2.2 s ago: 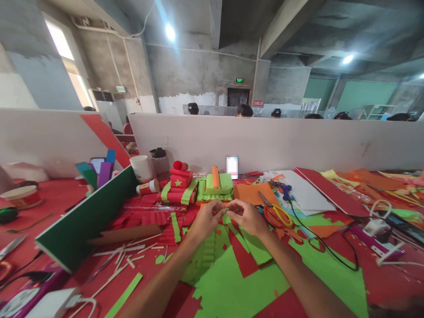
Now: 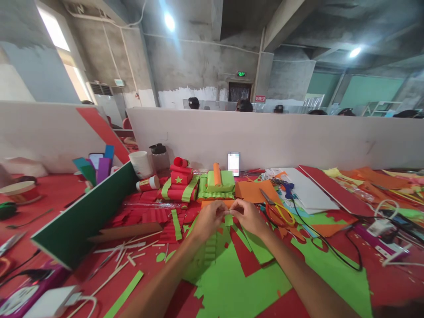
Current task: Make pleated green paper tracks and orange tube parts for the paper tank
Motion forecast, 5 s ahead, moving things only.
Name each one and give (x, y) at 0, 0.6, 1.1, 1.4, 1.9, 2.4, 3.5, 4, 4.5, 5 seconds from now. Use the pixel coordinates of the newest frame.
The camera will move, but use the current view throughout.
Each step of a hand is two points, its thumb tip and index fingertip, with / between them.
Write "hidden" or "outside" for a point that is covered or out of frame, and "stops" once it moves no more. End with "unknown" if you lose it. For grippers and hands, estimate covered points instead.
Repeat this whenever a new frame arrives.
pleated green paper strip: (229, 219) (230, 215) (230, 213) (230, 212) (229, 214) (230, 218) (230, 215) (231, 213) (230, 212) (229, 209)
right hand: (231, 211)/(232, 213) (231, 208)/(229, 205) (233, 207)/(230, 205) (233, 207)/(231, 205) (232, 209)/(231, 209) (233, 213)/(233, 215) (231, 210)/(229, 209) (231, 208)/(231, 210) (232, 209)/(230, 207) (232, 208)/(231, 206)

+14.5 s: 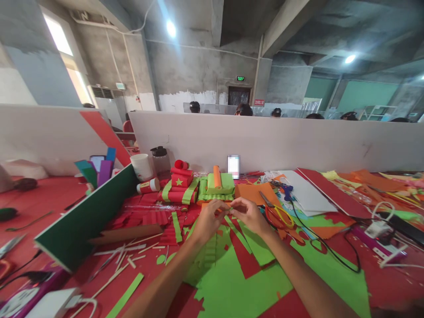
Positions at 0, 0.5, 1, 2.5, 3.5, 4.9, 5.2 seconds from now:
left hand: (228, 212)/(230, 213) (228, 210)/(233, 210) (225, 213)/(234, 209) (228, 214)/(228, 216) (233, 213)/(231, 215) (230, 210)/(228, 207) (224, 203)/(220, 202)
right hand: (231, 212)/(230, 208) (232, 212)/(232, 206) (235, 210)/(235, 203) (230, 213)/(232, 215) (231, 211)/(230, 209) (234, 211)/(231, 208) (242, 203)/(238, 199)

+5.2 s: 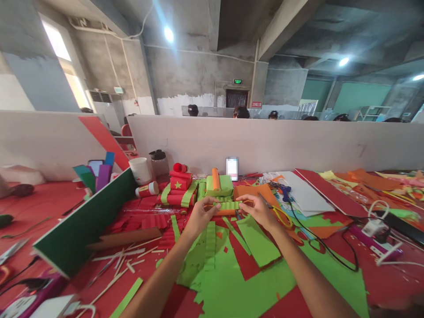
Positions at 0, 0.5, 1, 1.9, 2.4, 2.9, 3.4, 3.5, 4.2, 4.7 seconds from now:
pleated green paper strip: (228, 206) (230, 203) (231, 201) (231, 220) (241, 227) (246, 230) (249, 230) (249, 229) (246, 235) (246, 228)
pleated green paper strip: (210, 246) (210, 246) (210, 246) (210, 246) (210, 247) (227, 227) (223, 211) (221, 216) (222, 217) (226, 221)
left hand: (222, 205)/(219, 204) (220, 205)/(217, 203) (215, 201)/(214, 199) (218, 214)/(220, 212) (212, 225)/(215, 223) (218, 210)/(219, 211) (212, 198)/(210, 201) (214, 200)/(211, 201) (218, 202)/(215, 207) (222, 207)/(221, 205)
right hand: (240, 205)/(237, 201) (245, 201)/(244, 199) (248, 198)/(246, 197) (228, 222)/(228, 221) (231, 216)/(232, 217) (232, 212)/(231, 210) (235, 208)/(235, 209) (233, 216)/(231, 213) (229, 223)/(230, 221) (235, 210)/(237, 208)

